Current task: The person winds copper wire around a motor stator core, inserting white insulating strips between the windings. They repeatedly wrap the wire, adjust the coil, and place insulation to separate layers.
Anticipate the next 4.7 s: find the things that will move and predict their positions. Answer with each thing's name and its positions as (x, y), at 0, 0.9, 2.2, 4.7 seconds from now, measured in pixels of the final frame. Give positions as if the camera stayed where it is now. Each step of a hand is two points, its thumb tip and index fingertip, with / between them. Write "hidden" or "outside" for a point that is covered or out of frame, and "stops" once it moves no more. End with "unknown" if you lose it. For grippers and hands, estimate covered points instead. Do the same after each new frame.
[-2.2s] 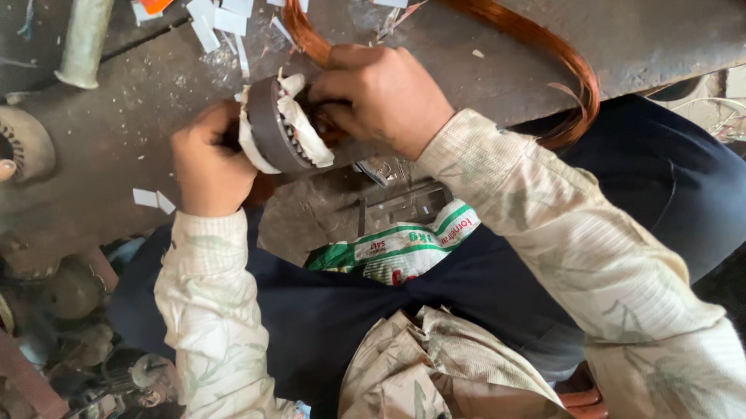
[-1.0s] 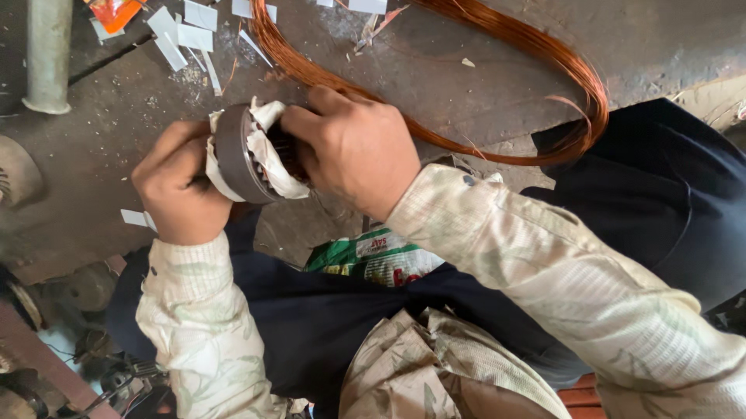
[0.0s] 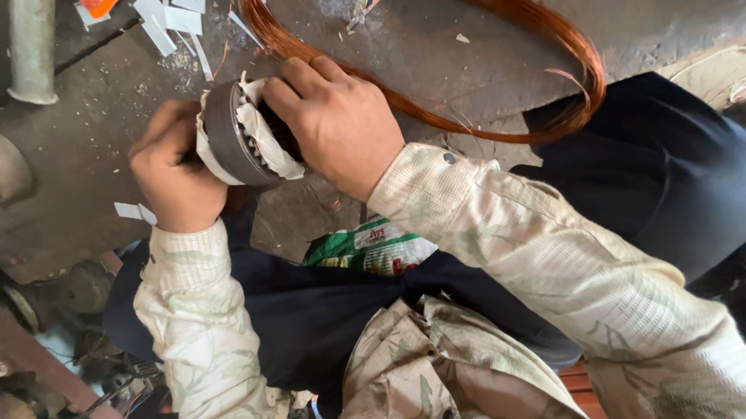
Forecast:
motor stator core with white-wrapped windings: (241, 134) (245, 126) (260, 137) (261, 143)
smaller copper wire coil: (280, 137) (282, 130) (293, 149) (227, 158)
left hand: (223, 130)/(212, 121) (222, 113)/(207, 106) (253, 118)/(243, 86) (208, 138)/(203, 98)
right hand: (294, 112)/(281, 92) (307, 121)/(302, 101) (288, 133)/(309, 97) (368, 21)/(377, 31)

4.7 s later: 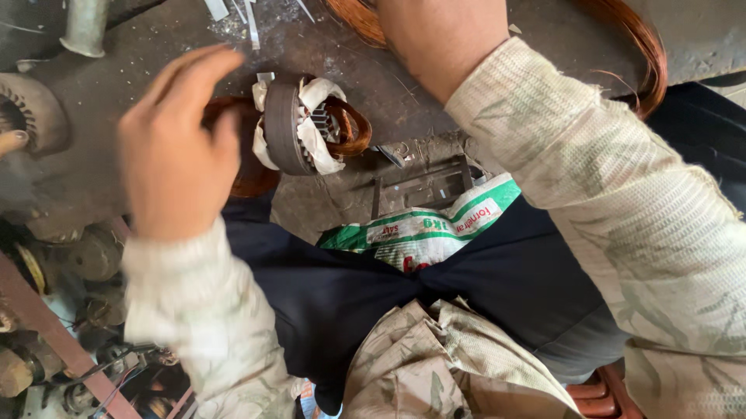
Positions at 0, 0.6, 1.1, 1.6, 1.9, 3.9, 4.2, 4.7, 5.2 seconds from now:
smaller copper wire coil: (251, 134) (251, 134) (251, 134) (183, 152) (179, 162) stops
small white insulating strip: hidden hidden hidden hidden hidden hidden (286, 101) (290, 109) (354, 58)
left hand: (232, 112)/(232, 68) (304, 115)/(280, 55) (295, 106)/(262, 78) (305, 166)/(276, 110) (241, 177)/(239, 118) (309, 145)/(237, 91) (297, 117)/(266, 88) (278, 106)/(270, 105) (293, 114)/(239, 75)
right hand: (403, 2)/(411, 13) (397, 19)/(412, 25) unknown

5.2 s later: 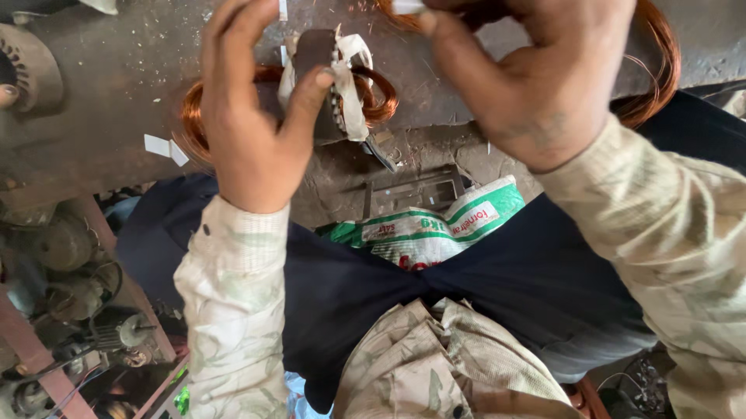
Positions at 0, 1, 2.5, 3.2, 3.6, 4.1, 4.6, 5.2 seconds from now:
motor stator core with white-wrapped windings: (323, 84) (314, 80) (311, 74) stops
small white insulating strip: (407, 6) hidden hidden hidden hidden hidden hidden (350, 62)
left hand: (324, 68)/(274, 17) (317, 72)/(275, 18) (304, 69)/(262, 111) stops
right hand: (431, 33)/(423, 24) (364, 81)/(367, 68) (368, 67)/(370, 59) (365, 81)/(366, 63) (369, 81)/(369, 66) (377, 83)/(372, 65) (369, 83)/(362, 68) (365, 73)/(378, 46)

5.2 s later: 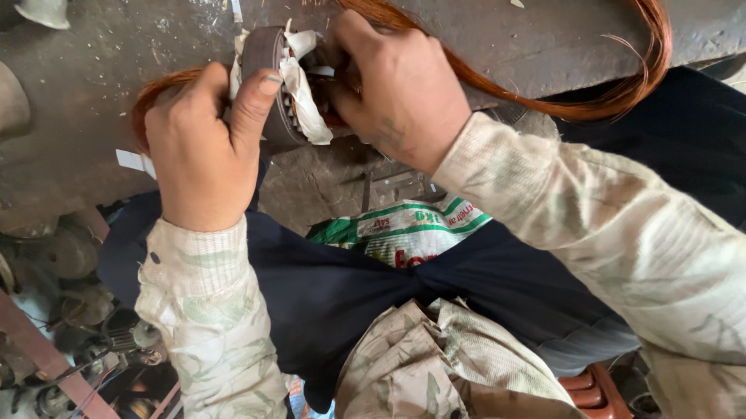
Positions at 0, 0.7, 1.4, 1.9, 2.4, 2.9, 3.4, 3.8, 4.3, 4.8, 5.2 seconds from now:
motor stator core with white-wrapped windings: (276, 85) (276, 90) (276, 95) (270, 94) (274, 93) (274, 94) (276, 93) (276, 95) (273, 106) (268, 104) (254, 98)
smaller copper wire coil: (152, 102) (152, 102) (152, 102) (152, 102) (234, 156) (233, 160) (235, 158) (232, 159) (220, 167) (311, 96) (185, 117)
left hand: (272, 83)/(229, 126) (274, 94)/(231, 119) (264, 94)/(233, 109) (254, 96)/(242, 90) (245, 76)/(243, 34) (255, 70)/(253, 41) (253, 77)/(256, 38) (253, 73)/(251, 36) (261, 83)/(252, 54) (232, 67)/(222, 56) (204, 125)/(175, 112)
right hand: (338, 81)/(348, 52) (330, 86)/(326, 63) (347, 111)/(331, 84) (339, 94)/(330, 75) (338, 103)/(322, 77) (336, 95)/(329, 77) (342, 101)/(329, 82) (340, 100)/(329, 85) (338, 96)/(328, 81) unknown

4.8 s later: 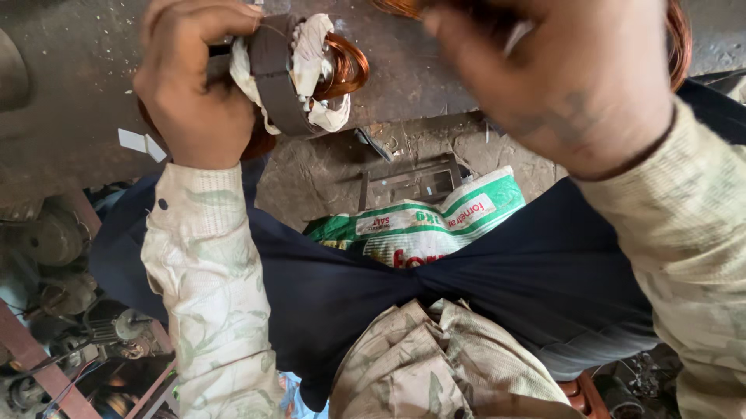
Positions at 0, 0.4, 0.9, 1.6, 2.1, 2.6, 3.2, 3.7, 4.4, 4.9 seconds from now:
motor stator core with white-wrapped windings: (286, 76) (271, 69) (290, 72) (310, 65) (309, 53) (299, 79) (308, 86) (311, 104) (298, 113) (288, 102)
smaller copper wire coil: (340, 68) (209, 79) (188, 114) (151, 114) (134, 92) (148, 103) (158, 103) (217, 123) (229, 114) (222, 98)
left hand: (250, 34)/(244, 19) (215, 95)/(188, 77) (305, 137)/(234, 72) (209, 172)/(159, 159) (268, 145)/(232, 94) (245, 133)/(266, 111) (283, 113)/(286, 105) (292, 138)/(284, 121) (284, 138)/(273, 124) (273, 118)/(265, 109)

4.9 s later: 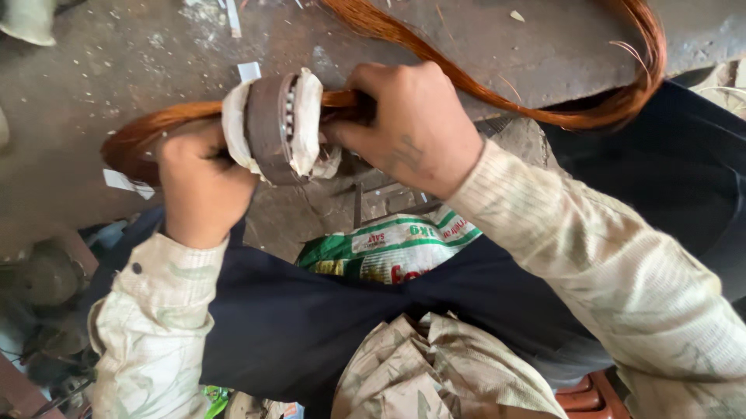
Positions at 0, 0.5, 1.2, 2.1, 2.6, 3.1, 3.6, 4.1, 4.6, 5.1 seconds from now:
motor stator core with white-wrapped windings: (273, 128) (282, 124) (278, 122) (286, 113) (289, 116) (281, 119) (285, 112) (287, 116) (286, 117) (281, 115)
smaller copper wire coil: (210, 128) (217, 116) (208, 104) (141, 116) (176, 109) (167, 109) (206, 108) (210, 114) stops
left hand: (259, 143)/(251, 134) (261, 138)/(256, 128) (272, 146)/(261, 125) (272, 133)/(263, 114) (271, 128)/(271, 122) (269, 132)/(262, 109) (273, 130)/(271, 130) (275, 132)/(269, 134) (269, 136)/(265, 137) (263, 139)/(260, 127)
right hand: (340, 126)/(360, 98) (341, 127)/(362, 107) (330, 123)/(349, 98) (333, 117)/(349, 94) (336, 125)/(341, 89) (329, 118)/(338, 96) (341, 127)/(351, 84) (349, 148)/(335, 129) (367, 144)/(350, 130) (366, 128)/(343, 118)

